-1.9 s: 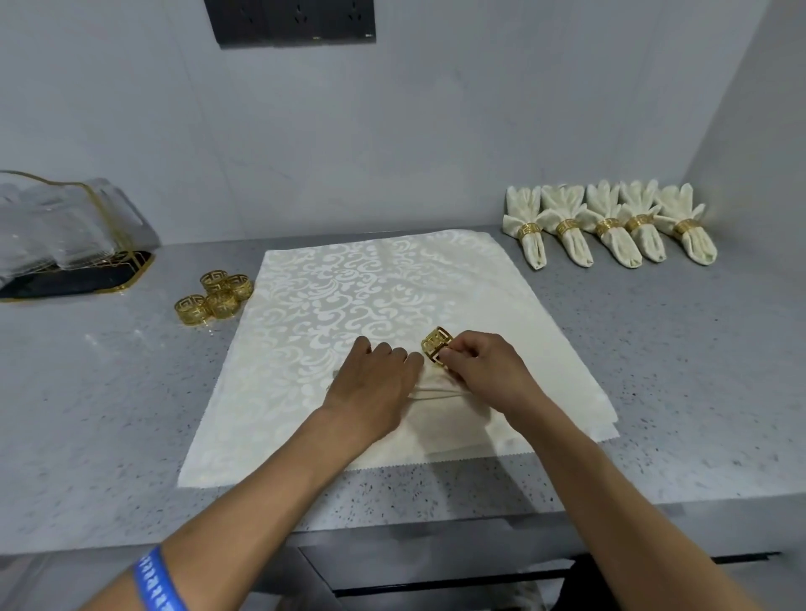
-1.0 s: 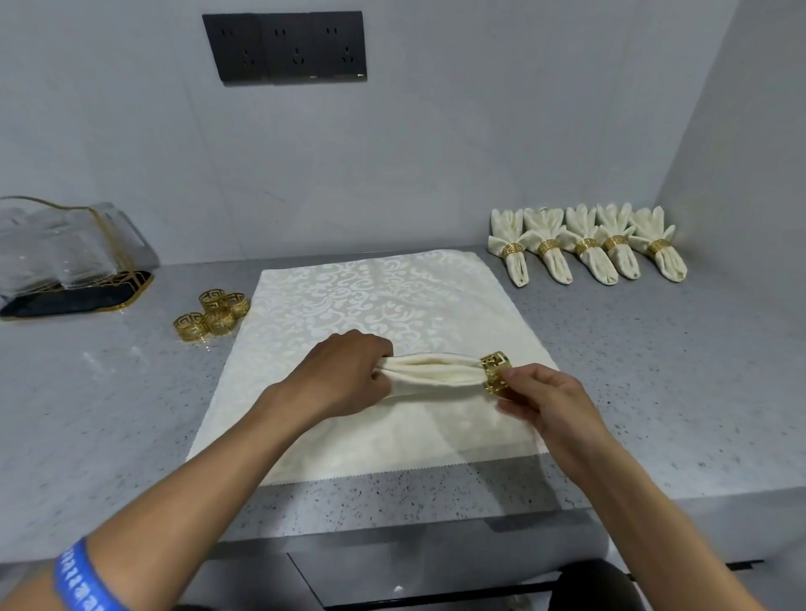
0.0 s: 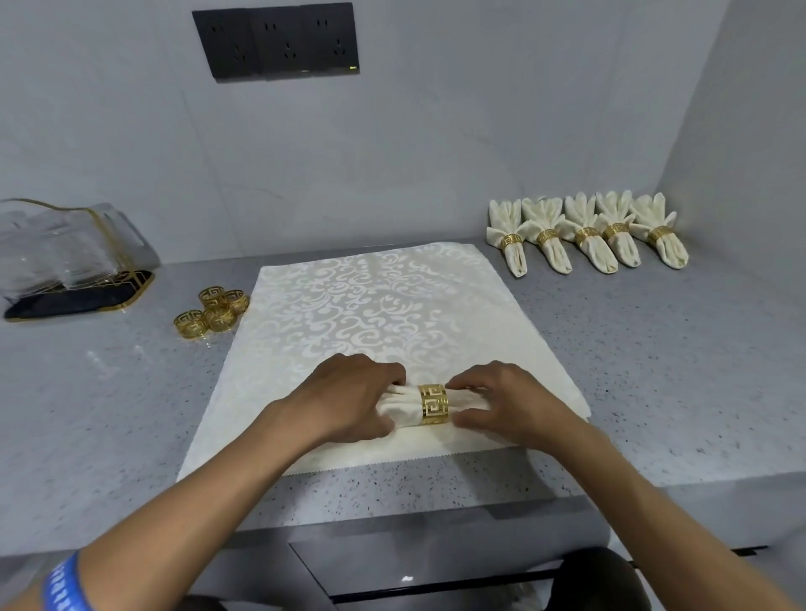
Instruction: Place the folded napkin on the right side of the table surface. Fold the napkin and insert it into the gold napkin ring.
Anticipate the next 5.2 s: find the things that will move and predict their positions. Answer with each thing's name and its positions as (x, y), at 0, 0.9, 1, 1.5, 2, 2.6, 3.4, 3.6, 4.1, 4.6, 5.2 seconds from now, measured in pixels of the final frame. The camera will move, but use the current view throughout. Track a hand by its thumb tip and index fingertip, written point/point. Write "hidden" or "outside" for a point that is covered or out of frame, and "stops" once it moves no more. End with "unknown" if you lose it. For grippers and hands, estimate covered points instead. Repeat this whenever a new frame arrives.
cream patterned cloth napkin: (405, 404) (413, 400) (416, 405) (404, 404) (398, 401) (397, 399) (435, 363) (460, 352) (550, 290) (537, 294) (537, 294)
gold napkin ring: (433, 403) (397, 402) (398, 408) (399, 400) (399, 400) (399, 400) (439, 374) (464, 361) (551, 295) (539, 299) (539, 299)
left hand: (392, 418)/(402, 395) (373, 389)/(412, 394) (372, 398)/(416, 397) (372, 383)/(377, 356) (366, 398)/(361, 400) (367, 335)/(380, 289) (435, 403)/(431, 368) (447, 396)/(448, 355) (434, 387)/(434, 364) (431, 386)/(431, 371) (341, 425)/(344, 422)
right hand: (451, 416)/(443, 385) (432, 418)/(439, 422) (429, 425)/(439, 434) (432, 373)/(404, 340) (435, 395)/(440, 398) (413, 334)/(398, 317) (435, 376)/(461, 392) (466, 364)/(485, 383) (557, 300)/(570, 323) (491, 349)/(497, 344) (418, 421)/(417, 407)

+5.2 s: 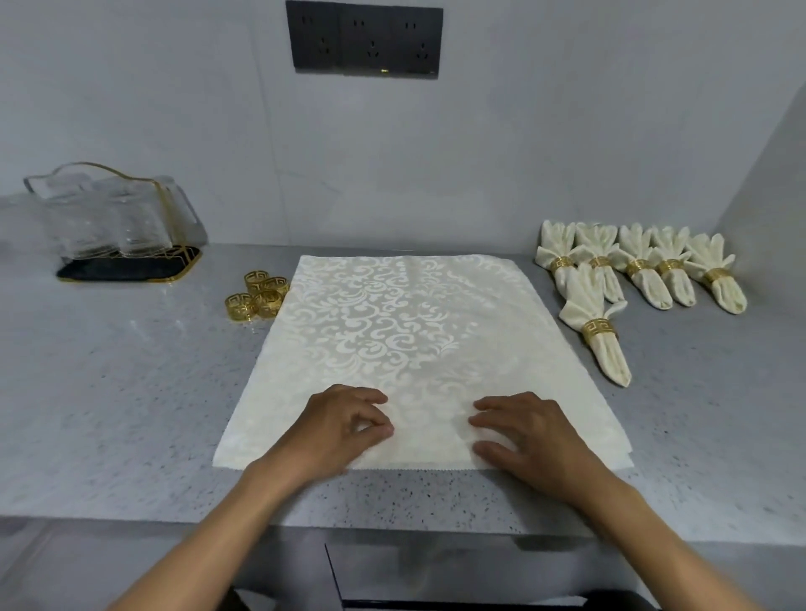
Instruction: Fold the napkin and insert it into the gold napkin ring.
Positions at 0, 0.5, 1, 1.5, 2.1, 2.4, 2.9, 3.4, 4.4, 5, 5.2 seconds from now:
cream patterned cloth napkin: (413, 343) (413, 343) (415, 347) (415, 392) (413, 370) (412, 369) (414, 361) (414, 363) (415, 359) (415, 363) (414, 370)
left hand: (395, 430)/(397, 427) (380, 417)/(387, 415) (287, 414)/(270, 431) (287, 398)/(286, 400) (293, 326)/(294, 309) (296, 316)/(290, 319) (309, 306)/(299, 303) (321, 408)/(311, 371) (298, 319)/(292, 316) (379, 381)/(376, 381) (374, 397)/(372, 380)
right hand: (474, 437)/(469, 422) (482, 418)/(477, 416) (573, 425)/(590, 442) (562, 391)/(568, 392) (536, 318)/(538, 331) (534, 317)/(538, 329) (533, 323)/(546, 312) (492, 400)/(508, 372) (412, 417)/(415, 395) (393, 355)/(392, 361) (393, 378)/(395, 361)

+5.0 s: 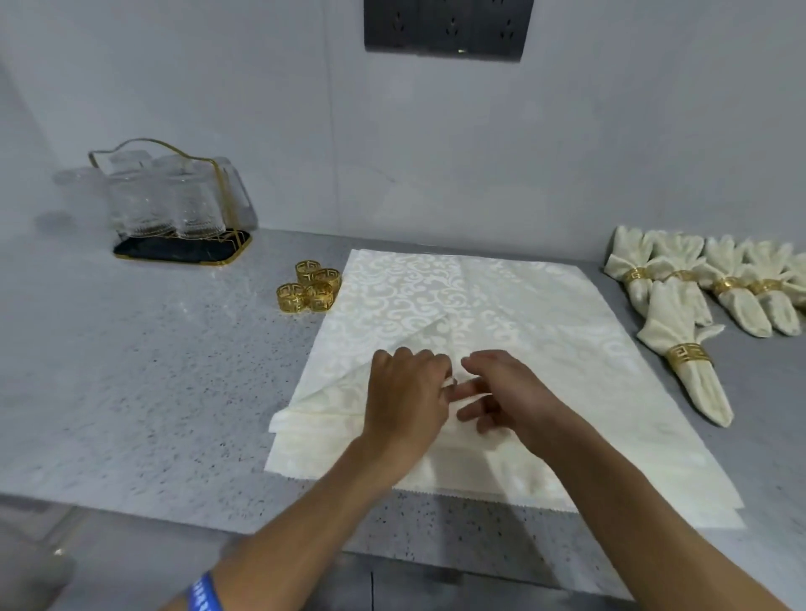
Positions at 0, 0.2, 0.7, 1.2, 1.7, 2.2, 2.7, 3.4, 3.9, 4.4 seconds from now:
cream patterned cloth napkin: (485, 378) (482, 386) (479, 390) (482, 392) (487, 394) (485, 382) (490, 383) (504, 386) (495, 393) (482, 396)
left hand: (441, 393)/(440, 395) (437, 412)/(435, 393) (297, 437)/(307, 420) (286, 447)/(295, 433) (287, 444)/(297, 437) (396, 392)/(394, 352) (415, 413)/(397, 356) (417, 410)/(404, 354) (449, 415)/(446, 406) (495, 446)/(497, 433)
right hand: (462, 368)/(458, 373) (458, 392)/(458, 372) (481, 390)/(455, 386) (472, 406)/(460, 409) (470, 415)/(465, 418) (458, 419)/(460, 415) (424, 345)/(445, 320) (581, 346)/(583, 330) (554, 377)/(548, 378) (511, 451)/(493, 423)

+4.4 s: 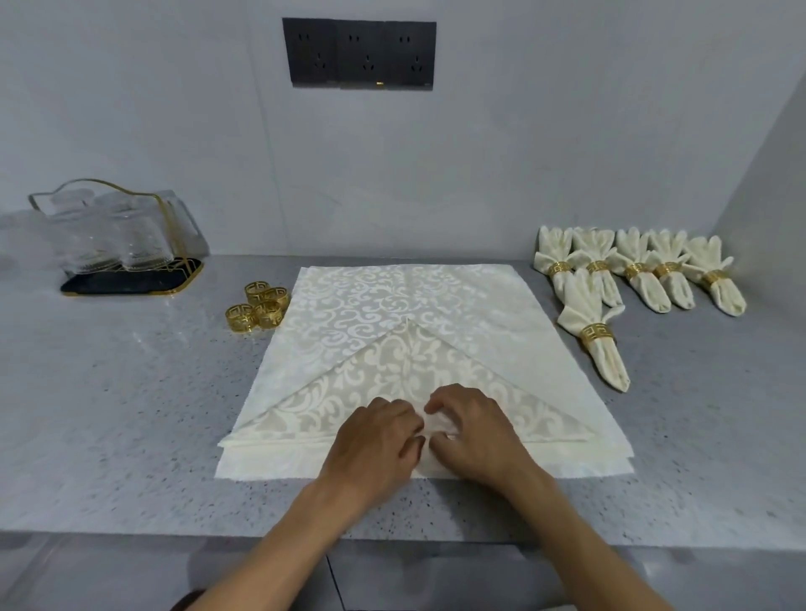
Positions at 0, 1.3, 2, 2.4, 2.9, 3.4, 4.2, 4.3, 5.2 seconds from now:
cream patterned cloth napkin: (411, 388) (431, 411) (410, 412) (411, 414) (437, 394) (448, 392) (447, 396) (449, 395) (416, 396)
left hand: (423, 430)/(427, 419) (425, 498)/(442, 481) (345, 422)/(359, 423) (331, 432)/(353, 431) (365, 389)/(357, 398) (395, 372)/(398, 347) (463, 458)/(453, 458) (462, 453)/(453, 463) (437, 457)/(429, 447)
right hand: (435, 432)/(424, 411) (495, 410)/(486, 407) (440, 453)/(435, 455) (437, 456)/(425, 458) (432, 425)/(432, 409) (433, 428)/(427, 426) (535, 378)/(548, 382) (547, 395)/(571, 403) (437, 357)/(443, 363)

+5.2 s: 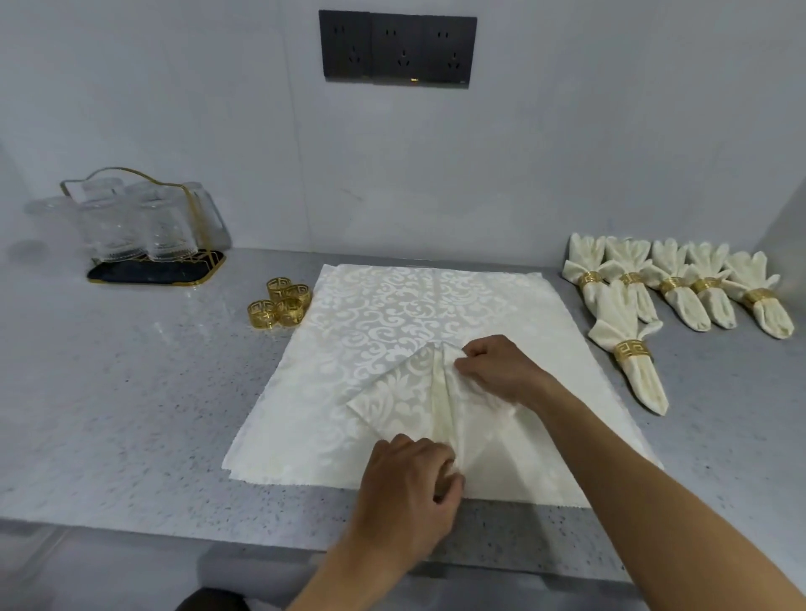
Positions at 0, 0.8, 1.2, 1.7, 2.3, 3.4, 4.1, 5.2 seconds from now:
cream patterned cloth napkin: (441, 407) (440, 412) (440, 413) (463, 421) (463, 426) (465, 425) (468, 412) (471, 410)
left hand: (463, 474)/(454, 462) (415, 407)/(420, 383) (419, 402)/(413, 371) (422, 437)/(426, 442) (450, 421)/(443, 382) (438, 481)/(447, 427) (438, 423)/(411, 435) (440, 411)/(430, 426)
right hand: (463, 366)/(469, 373) (451, 359)/(436, 343) (446, 351)/(437, 337) (487, 396)/(488, 389) (475, 453)/(484, 439) (504, 450)/(513, 443) (512, 437)/(520, 466) (519, 454)/(524, 458)

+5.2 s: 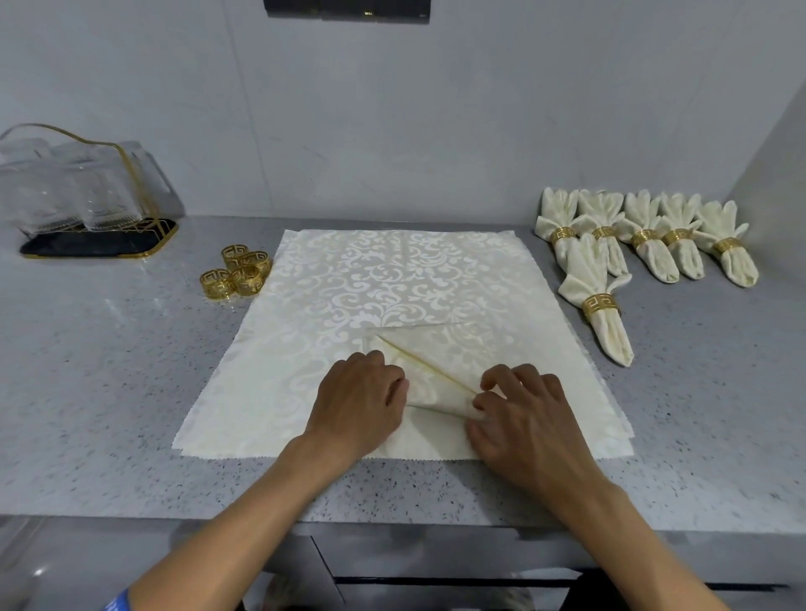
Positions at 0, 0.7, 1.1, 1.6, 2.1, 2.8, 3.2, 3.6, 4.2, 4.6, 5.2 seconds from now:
cream patterned cloth napkin: (436, 372) (431, 414) (433, 414) (418, 409) (423, 411) (431, 415) (449, 418) (450, 414) (451, 414) (451, 410) (448, 396)
left hand: (403, 375)/(394, 390) (431, 412)/(405, 386) (430, 408)/(403, 379) (422, 414)/(419, 393) (427, 419)/(428, 411) (417, 410)/(435, 391) (437, 409)/(444, 402) (427, 413)/(437, 411) (439, 443)/(442, 409) (423, 418)/(433, 409) (435, 385)/(430, 379)
right hand: (483, 413)/(489, 416) (502, 464)/(466, 434) (488, 430)/(473, 431) (429, 391)/(432, 365) (428, 376)/(437, 366) (474, 447)/(468, 425) (512, 418)/(520, 417) (472, 417)/(474, 410) (478, 436)/(464, 417) (485, 428)/(464, 417) (494, 373)/(520, 377)

